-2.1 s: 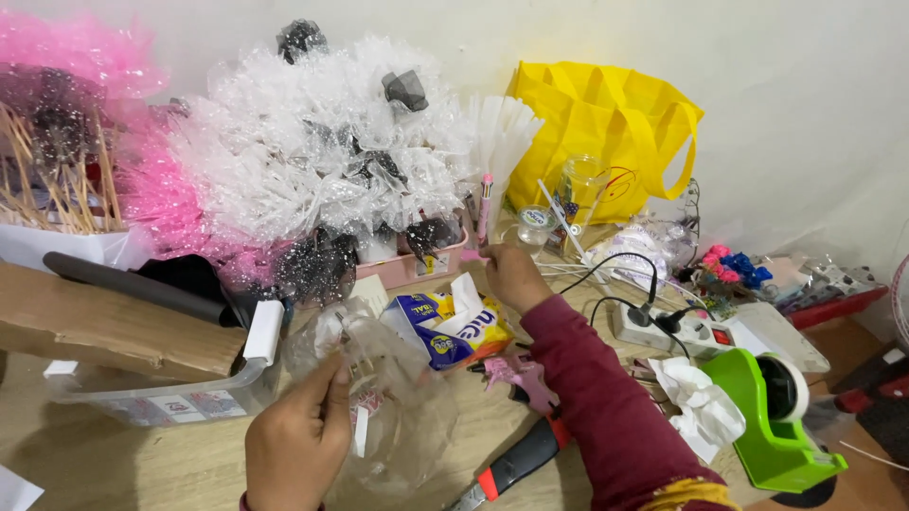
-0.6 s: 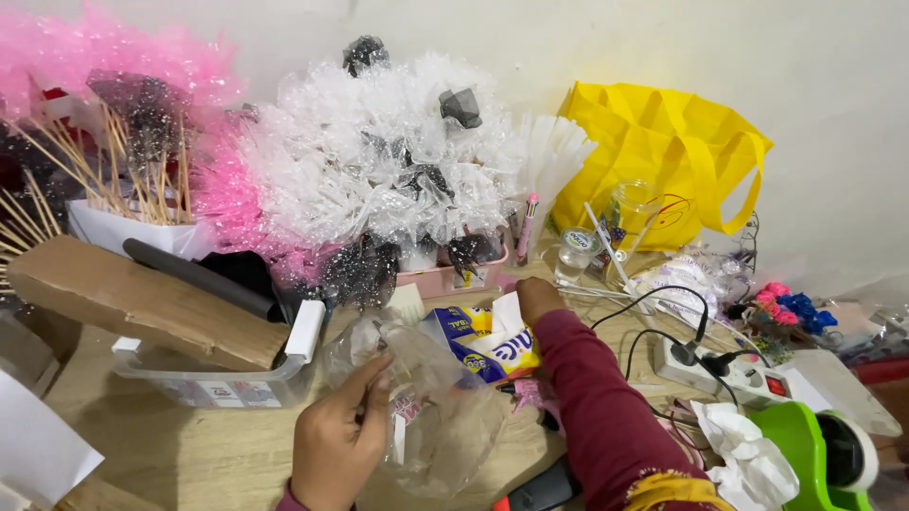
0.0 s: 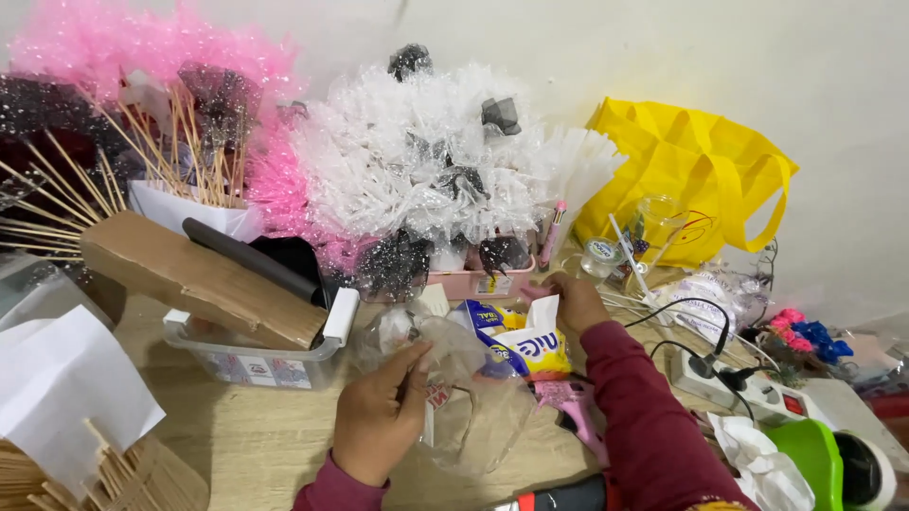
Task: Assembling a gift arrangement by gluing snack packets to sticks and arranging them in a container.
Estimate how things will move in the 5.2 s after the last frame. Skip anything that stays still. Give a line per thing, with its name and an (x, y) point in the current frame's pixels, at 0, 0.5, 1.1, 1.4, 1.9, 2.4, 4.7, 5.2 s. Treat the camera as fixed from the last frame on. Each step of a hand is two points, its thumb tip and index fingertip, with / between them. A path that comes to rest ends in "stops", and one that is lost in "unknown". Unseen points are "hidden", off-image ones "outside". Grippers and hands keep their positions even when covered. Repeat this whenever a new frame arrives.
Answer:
clear plastic bag: (452, 386) (452, 385) (411, 365) (434, 384) (454, 413) (472, 406) hidden hidden
pink paper strips: (540, 290) (565, 314) (439, 353) (439, 413) (451, 386) (458, 380) hidden hidden
sealed water cup: (599, 260) (599, 260) (599, 260) (599, 260) (599, 260) (595, 256) (550, 283) (550, 283)
left hand: (421, 372)/(429, 344) (426, 366)/(426, 335) (444, 379)/(452, 364) (435, 375)/(444, 357) stops
right hand: (552, 300)/(544, 287) (578, 327)/(582, 286) (419, 401)/(410, 396) (446, 415)/(440, 407) (498, 372)/(489, 364) (608, 269)/(606, 265) (565, 249)/(564, 249) (563, 245)/(563, 245)

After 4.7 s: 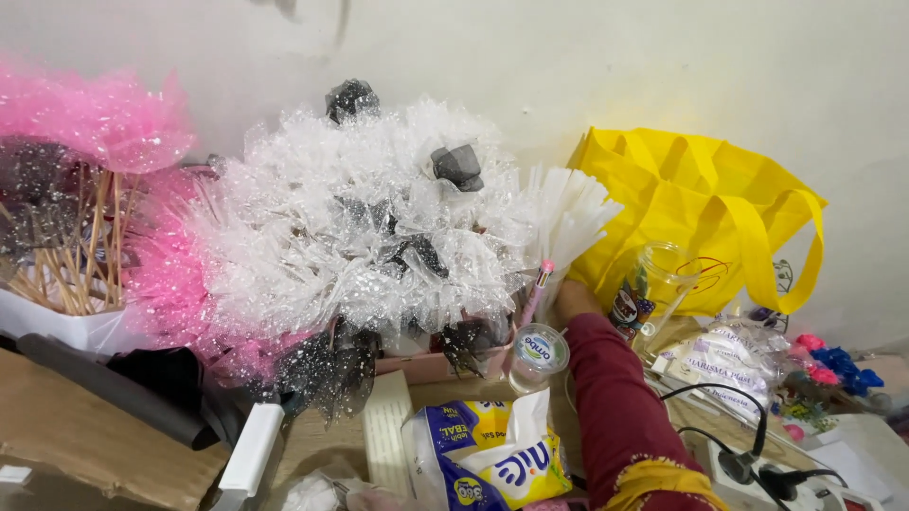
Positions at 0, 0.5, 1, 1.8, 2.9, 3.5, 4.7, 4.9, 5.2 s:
green artificial sprig: hidden hidden (646, 282) outside outside (482, 438) (380, 387) stops
right hand: (557, 304)/(556, 303) (554, 299)/(555, 298) (587, 299)/(590, 301) outside outside (465, 450)/(463, 413) (418, 415)/(400, 380) outside/(549, 467) outside

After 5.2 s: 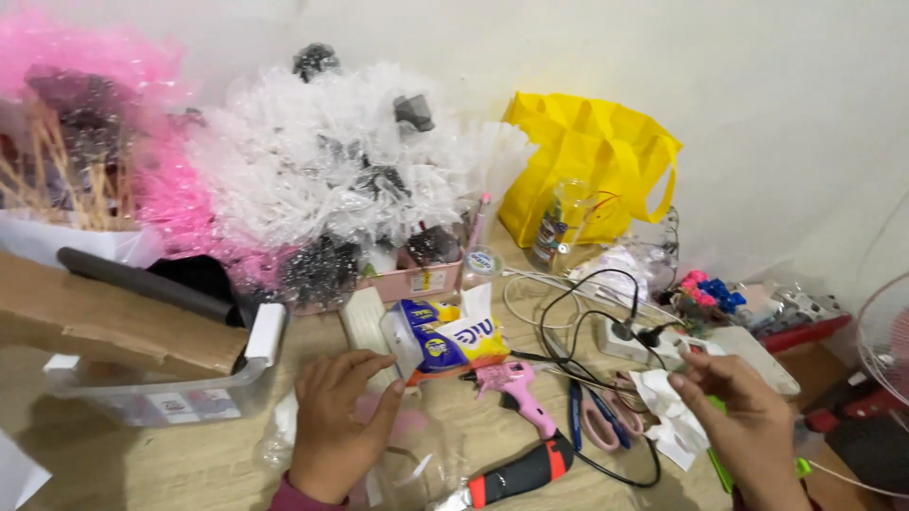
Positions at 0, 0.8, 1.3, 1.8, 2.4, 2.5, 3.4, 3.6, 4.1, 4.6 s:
clear plastic bag: (412, 454) (418, 433) (424, 438) (420, 442) (417, 441) (419, 439) (412, 445) (409, 443) (416, 447) (404, 457)
crumpled white tissue: (668, 414) (668, 414) (668, 414) (657, 398) (675, 386) (669, 381) (686, 398) stops
left hand: (397, 387)/(394, 363) (422, 429)/(421, 396) (428, 431)/(426, 397) (426, 447)/(430, 392) (425, 435)/(431, 389) (424, 434)/(430, 389) (411, 433)/(422, 377) (411, 432)/(419, 382) (402, 432)/(410, 378) (397, 431)/(407, 380)
right hand: (677, 382)/(682, 357) (732, 422)/(739, 403) (729, 418)/(737, 407) (669, 432)/(676, 390) (689, 410)/(692, 388) (685, 402)/(681, 383) (615, 332)/(606, 318) (671, 366)/(659, 357) (634, 501)/(624, 486) (631, 474)/(614, 459)

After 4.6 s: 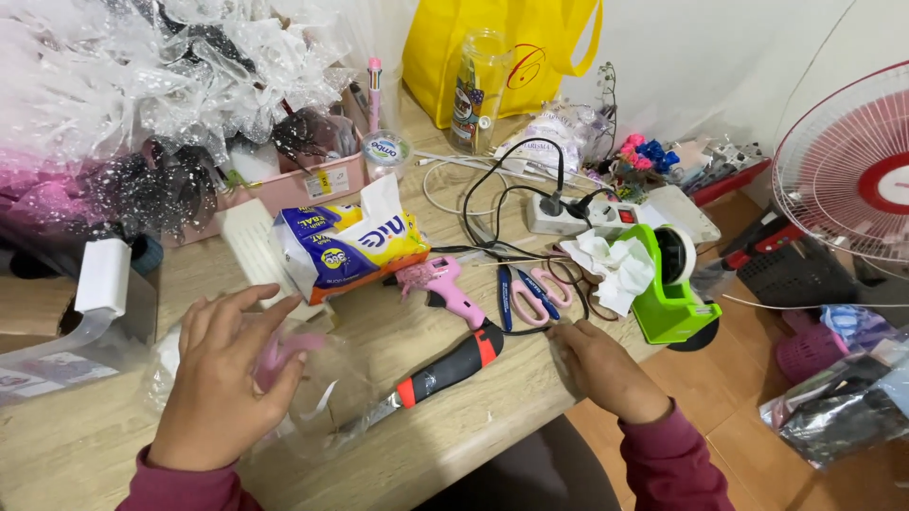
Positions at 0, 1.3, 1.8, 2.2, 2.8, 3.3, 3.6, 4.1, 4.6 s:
clear plastic bag: (310, 383) (308, 380) (299, 375) (309, 383) (304, 381) (277, 362) (271, 277) (265, 300) (315, 252)
pink paper strips: (288, 352) (288, 352) (290, 339) (289, 349) (284, 347) (219, 339) (235, 311) (241, 330) (270, 280)
small white paper strip: (324, 397) (324, 397) (311, 396) (297, 409) (294, 407) hidden hidden hidden hidden
left hand: (298, 358)/(297, 302) (290, 351)/(285, 294) (272, 342)/(279, 324) (261, 349)/(271, 325) (249, 340)/(260, 315) (120, 335)/(123, 318) (113, 349)/(107, 316) (37, 364)/outside (48, 365)/outside
right hand: (562, 345)/(547, 335) (476, 415)/(472, 416) (347, 410)/(318, 406) (505, 310)/(489, 310) (395, 330)/(370, 316) (295, 426)/(264, 346) (300, 330)/(306, 237) (290, 317)/(275, 281) (329, 293)/(324, 264)

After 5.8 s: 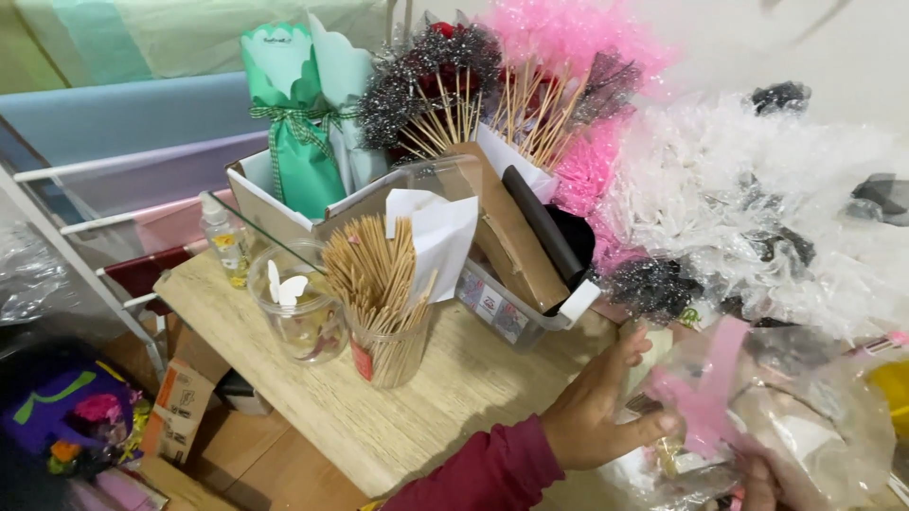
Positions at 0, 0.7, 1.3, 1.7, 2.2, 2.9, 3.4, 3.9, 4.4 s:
clear plastic bag: (753, 419) (628, 363) (608, 361) stops
pink paper strips: (706, 397) (630, 351) stops
clear plastic jar with blue label: (301, 305) (301, 305) (300, 294) (148, 387) outside outside (580, 504) (566, 503) outside
white butterfly decoration with gold ribbon: (286, 288) (286, 288) (295, 284) (133, 407) outside outside outside outside outside
left hand: (672, 425)/(644, 324) (632, 431)/(630, 395) (335, 330)/(219, 278) (262, 399)/outside outside outside outside/(554, 479) outside/(546, 491) outside
right hand: (751, 450)/(734, 441) (774, 463)/(847, 446) outside outside outside outside outside outside outside

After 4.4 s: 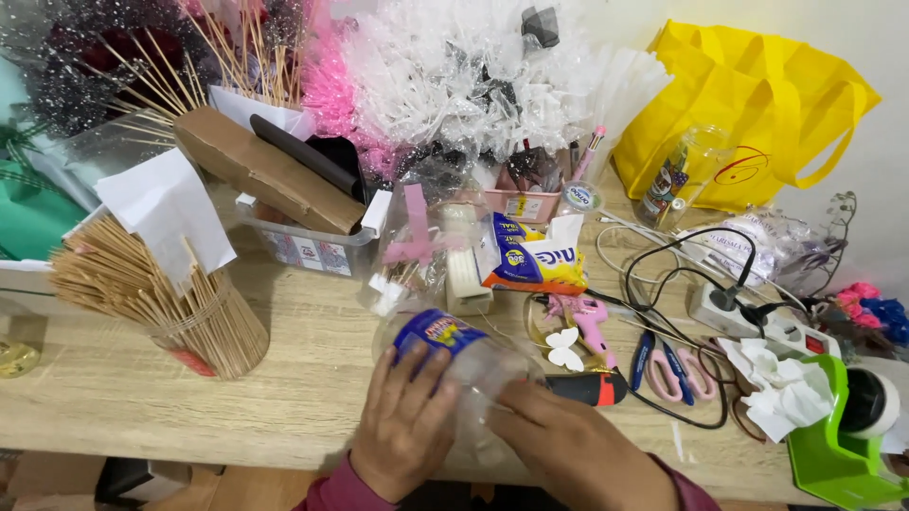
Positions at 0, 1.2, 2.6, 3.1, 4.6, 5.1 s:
clear plastic jar with blue label: (454, 376) (491, 406) (324, 319) (327, 311) stops
white butterfly decoration with gold ribbon: (564, 348) (564, 348) (558, 345) (535, 326) (525, 309) (540, 298)
left hand: (453, 417)/(455, 383) (502, 436)/(522, 426) (364, 345)/(263, 313) (435, 382)/(370, 383) (525, 321)/(522, 279) (513, 298)/(517, 295)
right hand: (504, 434)/(482, 413) (429, 450)/(422, 444) (557, 365)/(575, 294) (533, 365)/(522, 323) (538, 313)/(531, 301) (523, 302)/(525, 271)

